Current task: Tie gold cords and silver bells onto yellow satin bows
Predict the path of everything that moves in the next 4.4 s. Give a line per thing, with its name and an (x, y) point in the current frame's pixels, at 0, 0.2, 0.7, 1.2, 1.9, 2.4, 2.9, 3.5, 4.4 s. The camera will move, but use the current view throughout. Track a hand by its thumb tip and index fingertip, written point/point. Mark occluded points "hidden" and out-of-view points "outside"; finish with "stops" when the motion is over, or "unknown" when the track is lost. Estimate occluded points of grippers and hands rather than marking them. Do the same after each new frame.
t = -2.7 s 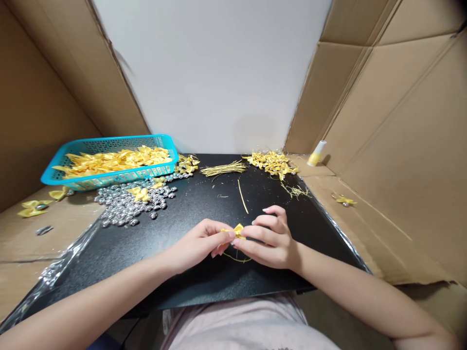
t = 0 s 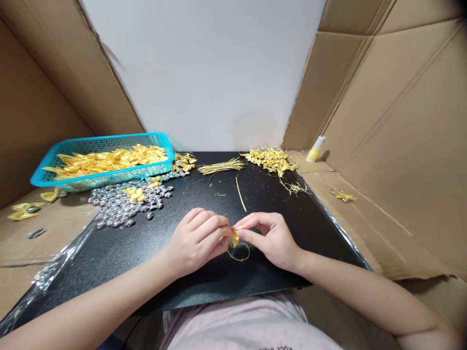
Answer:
yellow satin bow with silver bell: (235, 236) (235, 237) (235, 225) (236, 227) (236, 228) (235, 229) (236, 231) (241, 238) (238, 235)
thin gold cord: (241, 260) (241, 260) (240, 257) (239, 257) (227, 261) (217, 239) (214, 242) (218, 244) (219, 242)
left hand: (228, 229)/(229, 237) (228, 230)/(231, 236) (233, 231)/(233, 232) (233, 232)/(232, 239) (237, 234)/(236, 240) (235, 237)/(234, 244) (236, 237)/(236, 244) (240, 242)/(239, 249) (241, 241)/(239, 248)
right hand: (236, 234)/(237, 236) (237, 233)/(238, 234) (239, 228)/(241, 228) (239, 232)/(240, 233) (240, 237)/(241, 241) (240, 238)/(240, 242) (246, 237)/(241, 243) (244, 239)/(243, 244) (240, 240)/(238, 246)

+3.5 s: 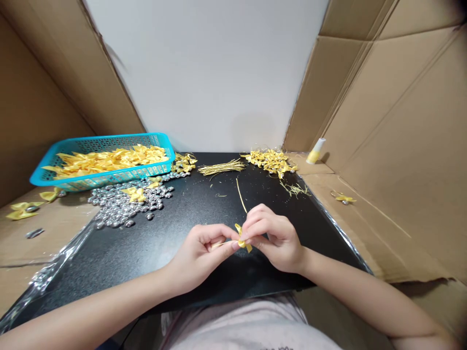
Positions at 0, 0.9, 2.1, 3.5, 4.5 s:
yellow satin bow with silver bell: (242, 239) (240, 237) (241, 241) (233, 224) (242, 235)
thin gold cord: (219, 245) (220, 244) (220, 244) (224, 260) (223, 261)
left hand: (241, 243)/(240, 250) (243, 243)/(240, 250) (243, 247)/(237, 252) (239, 230)/(232, 241) (244, 237)/(237, 244)
right hand: (245, 241)/(244, 246) (241, 241)/(239, 247) (245, 238)/(244, 244) (243, 227)/(239, 233) (239, 227)/(241, 230)

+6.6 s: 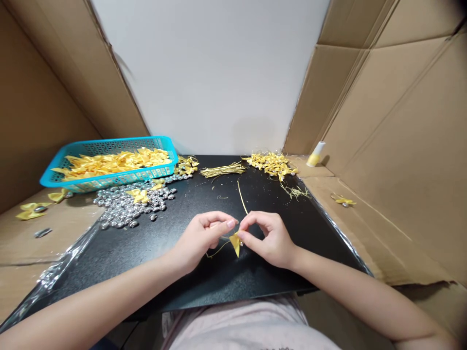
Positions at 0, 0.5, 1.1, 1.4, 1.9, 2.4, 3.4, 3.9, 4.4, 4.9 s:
yellow satin bow with silver bell: (236, 241) (236, 239) (238, 235) (241, 224) (245, 220) (245, 222) (245, 224) (236, 233) (234, 226) (247, 221)
thin gold cord: (217, 251) (217, 251) (232, 250) (234, 245) (236, 239) (231, 222) (221, 209) (214, 212) (206, 214) (238, 229)
left hand: (237, 221)/(233, 229) (236, 221)/(235, 231) (236, 230)/(235, 241) (234, 230)/(230, 245) (233, 230)/(229, 246) (223, 220)/(221, 235) (206, 202)/(209, 211) (199, 202)/(202, 210) (192, 207)/(194, 220) (187, 204)/(187, 212)
right hand: (238, 233)/(242, 237) (241, 228)/(243, 234) (243, 228)/(242, 235) (248, 219)/(248, 226) (252, 215)/(252, 221) (254, 221)/(253, 224) (249, 218)/(252, 222) (238, 231)/(244, 232) (246, 233)/(250, 238) (259, 227)/(261, 235)

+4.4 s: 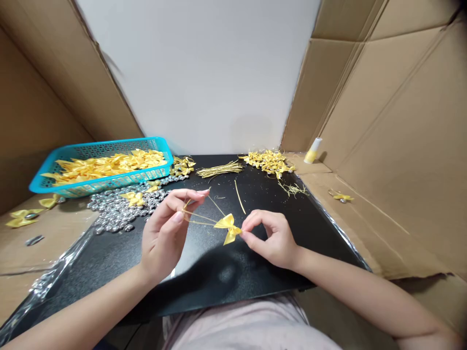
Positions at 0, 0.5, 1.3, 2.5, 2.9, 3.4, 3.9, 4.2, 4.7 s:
yellow satin bow with silver bell: (230, 227) (242, 221) (243, 231) (236, 225) (226, 219) (210, 201) (213, 203) stops
thin gold cord: (201, 216) (234, 230) (246, 250) (227, 252) (224, 247) (231, 209) (242, 202) (244, 195) (251, 190)
left hand: (185, 210)/(188, 223) (181, 206)/(180, 215) (234, 235)/(245, 233) (231, 225)/(230, 232) (224, 215)/(221, 224) (207, 197)/(204, 207) (210, 200)/(207, 206) stops
right hand: (243, 234)/(247, 239) (255, 227)/(257, 235) (253, 239)/(252, 243) (228, 239)/(241, 239) (234, 241)/(239, 254) (258, 216)/(258, 229) (260, 196)/(261, 197) (270, 189)/(272, 189) (301, 163)/(300, 170)

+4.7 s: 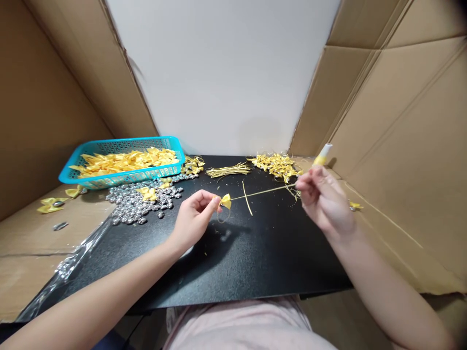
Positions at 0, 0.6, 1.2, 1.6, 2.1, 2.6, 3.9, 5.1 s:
yellow satin bow with silver bell: (225, 201) (233, 209) (243, 230) (239, 219) (239, 215) (240, 221) (241, 223) (221, 204)
thin gold cord: (261, 192) (284, 193) (280, 200) (288, 193) (292, 189) (299, 194) (242, 238) (238, 257)
left hand: (223, 198)/(219, 205) (230, 207)/(229, 211) (243, 229)/(247, 233) (238, 219)/(242, 218) (235, 214)/(238, 216) (234, 221)/(239, 226) (237, 223)/(244, 221) (227, 205)/(222, 200)
right hand: (313, 168)/(311, 175) (346, 153)/(356, 152) (323, 145)/(325, 153) (349, 144)/(351, 151) (362, 144)/(367, 147) (372, 152)/(377, 147) (244, 224)/(247, 229) (257, 213)/(256, 212)

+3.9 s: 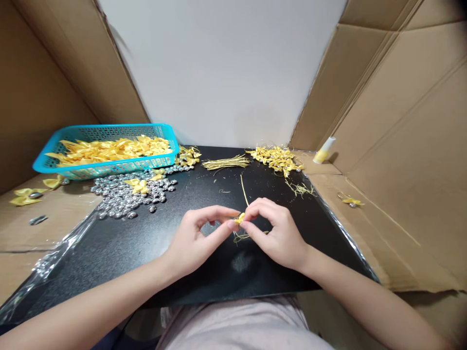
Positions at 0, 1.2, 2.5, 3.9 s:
yellow satin bow with silver bell: (239, 221) (217, 200) (225, 218) (230, 215)
thin gold cord: (240, 237) (235, 257) (238, 259) (240, 259)
left hand: (235, 221)/(242, 218) (223, 201)/(218, 194) (228, 211)/(226, 217) (229, 216)/(230, 212)
right hand: (242, 222)/(246, 228) (256, 209)/(254, 208) (216, 235)/(222, 235) (237, 215)/(236, 236)

